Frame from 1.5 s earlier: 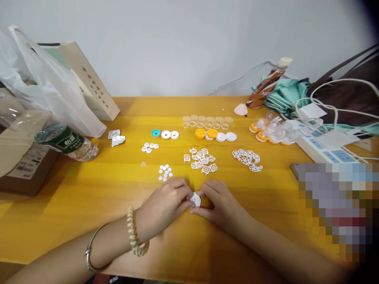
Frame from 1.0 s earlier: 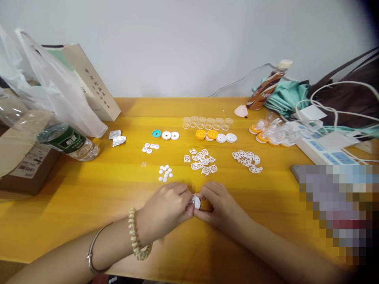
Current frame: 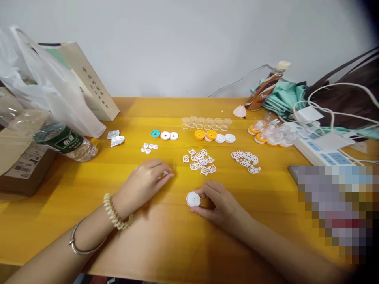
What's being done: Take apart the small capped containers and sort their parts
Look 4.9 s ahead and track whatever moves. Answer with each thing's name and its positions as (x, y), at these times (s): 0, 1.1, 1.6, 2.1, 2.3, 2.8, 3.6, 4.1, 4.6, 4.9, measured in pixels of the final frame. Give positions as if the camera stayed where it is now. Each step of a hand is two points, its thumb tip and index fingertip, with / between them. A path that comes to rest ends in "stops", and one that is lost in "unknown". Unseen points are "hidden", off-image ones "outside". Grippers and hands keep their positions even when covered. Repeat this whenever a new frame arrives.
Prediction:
white ring-shaped base: (193, 200) hidden (195, 201) (192, 198) (193, 197) (195, 198) (197, 197) (193, 197) (196, 196) (202, 197)
left hand: (172, 176)/(172, 174) (196, 204)/(195, 199) (190, 199)/(193, 194) (164, 177)/(158, 178) (165, 181)/(164, 179) (192, 199)/(189, 197) (192, 200)/(188, 200) (163, 170)/(163, 170) (147, 163)/(146, 166) (184, 199)/(196, 193)
right hand: (193, 207)/(196, 199) (198, 202)/(201, 201) (193, 206)/(199, 202) (193, 205)/(194, 198) (194, 205)/(194, 198) (196, 202)/(193, 195) (197, 201)/(194, 198) (196, 202)/(192, 196) (198, 202)/(198, 194) (201, 204)/(201, 192)

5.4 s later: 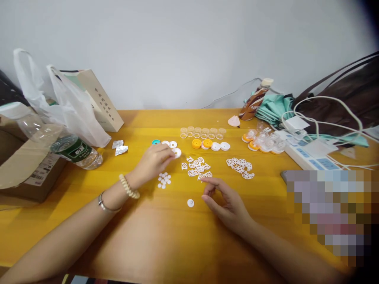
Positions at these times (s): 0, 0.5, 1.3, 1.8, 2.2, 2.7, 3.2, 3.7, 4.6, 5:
white ring-shaped base: (176, 152) (174, 144) stops
small white disc: (191, 203) (191, 203) (191, 205) (168, 181) (154, 155) (153, 161) stops
clear plastic cap: hidden hidden hidden (256, 150) (211, 200) (198, 198) (198, 214) (201, 215) (200, 212) (199, 218)
orange round collar: hidden hidden hidden (245, 153) (203, 203) (192, 204) (188, 217) (190, 219) (189, 216) (189, 219)
white ring-shaped base: hidden hidden hidden hidden (200, 204) (187, 206) (184, 219) stops
left hand: (174, 158)/(175, 160) (172, 145)/(173, 147) (192, 206)/(195, 206) (169, 178)/(173, 177) (154, 160)/(155, 161) (197, 220)/(194, 201) (195, 231)/(198, 222) (195, 230)/(198, 218) (195, 227)/(197, 218) (194, 232)/(198, 223)
right hand: (205, 195)/(202, 182) (207, 192)/(202, 183) (255, 144)/(253, 136) (252, 153)/(253, 143) (210, 204)/(204, 194) (193, 201)/(199, 194) (194, 217)/(197, 214) (196, 218)/(197, 193) (198, 219)/(196, 207) (198, 221)/(195, 218)

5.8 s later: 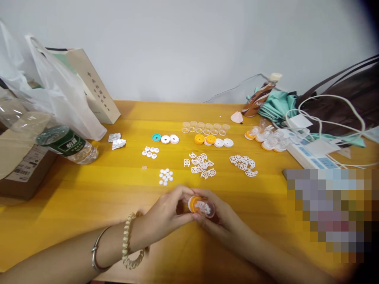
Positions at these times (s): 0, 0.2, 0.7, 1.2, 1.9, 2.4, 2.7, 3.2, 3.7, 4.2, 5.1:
clear plastic cap: (206, 209) (205, 209) (201, 217) (173, 128) (181, 127) stops
orange round collar: (194, 204) (195, 210) (199, 222) (197, 209) (196, 208) (198, 211) stops
white owl-shaped cutout: hidden hidden hidden hidden hidden hidden hidden (192, 185) (203, 195) (203, 191) (206, 191)
left hand: (198, 216)/(197, 197) (198, 227)/(201, 195) (202, 239)/(217, 207) (175, 131)/(176, 124) (177, 129)/(178, 113) (197, 214)/(203, 210) (192, 210)/(200, 206) (197, 192)/(192, 184) (205, 202)/(203, 195) (198, 193)/(207, 185) (199, 187)/(205, 187)
right hand: (196, 216)/(190, 196) (194, 218)/(194, 211) (195, 228)/(202, 226) (194, 217)/(195, 205) (192, 218)/(193, 206) (191, 217)/(196, 212) (192, 218)/(192, 211) (199, 218)/(192, 202) (203, 201)/(203, 196) (207, 195)/(199, 189) (210, 194)/(199, 188)

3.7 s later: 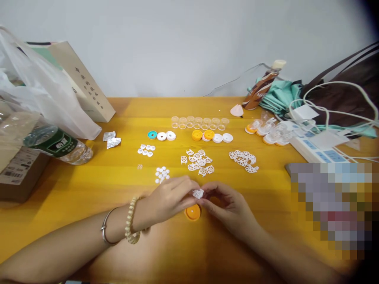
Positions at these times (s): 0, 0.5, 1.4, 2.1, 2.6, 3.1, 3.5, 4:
white owl-shaped cutout: (198, 193) (199, 189) (202, 189) (203, 186) (205, 188) (206, 189) (207, 191) (213, 166)
left hand: (200, 201)/(199, 194) (194, 192)/(203, 184) (195, 185)/(201, 185) (197, 182)/(200, 184) (201, 192)/(204, 184) (201, 192)/(202, 186) (200, 194)/(204, 186) (194, 189)/(199, 177)
right hand: (199, 200)/(199, 195) (203, 194)/(195, 187) (206, 193)/(195, 186) (202, 192)/(200, 183) (203, 192)/(202, 186) (204, 192)/(204, 188) (205, 195)/(204, 190) (214, 169)/(211, 161)

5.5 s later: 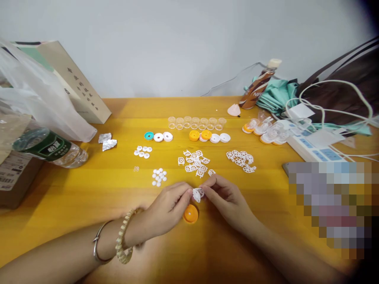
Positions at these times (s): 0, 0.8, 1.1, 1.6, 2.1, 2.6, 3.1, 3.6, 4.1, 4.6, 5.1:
white owl-shaped cutout: (198, 194) (197, 193) (199, 192) (199, 197) (203, 202) (200, 202) (216, 186) (197, 169) (192, 158) hidden hidden
white lacy plastic piece: (195, 195) (195, 194) (194, 192) (196, 195) (198, 201) (198, 201) (192, 200) (200, 203) (194, 190) (199, 184) (243, 155)
left hand: (192, 191)/(193, 204) (193, 191)/(190, 205) (192, 192)/(194, 199) (198, 205)/(203, 194) (200, 211)/(203, 198) (199, 210)/(204, 199) (194, 204)/(199, 199) (192, 205)/(208, 195) (192, 196)/(201, 187) (192, 198)/(193, 180) (187, 198)/(196, 188)
right hand: (201, 186)/(204, 193) (200, 191)/(206, 197) (200, 189)/(207, 195) (200, 189)/(208, 195) (200, 199)/(211, 202) (199, 196)/(204, 197) (211, 183)/(218, 186) (200, 171)/(196, 171) (194, 160)/(189, 159) (210, 177)/(208, 177) (242, 155)/(243, 155)

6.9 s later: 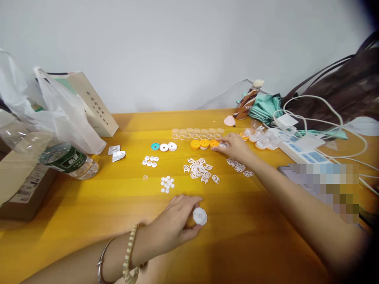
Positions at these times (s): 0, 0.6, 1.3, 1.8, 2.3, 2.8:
tiny white bead: hidden hidden (197, 213) (196, 212) (199, 215) (166, 177)
left hand: (198, 224)/(205, 202) (200, 227)/(206, 207) (198, 216)/(199, 215) (198, 214)/(201, 214) (198, 216)/(199, 216) (166, 176)/(165, 177)
right hand: (214, 147)/(216, 141) (207, 216)/(208, 196) (204, 221)/(202, 212) (204, 220)/(202, 211) (205, 221)/(201, 213) (205, 217)/(200, 211)

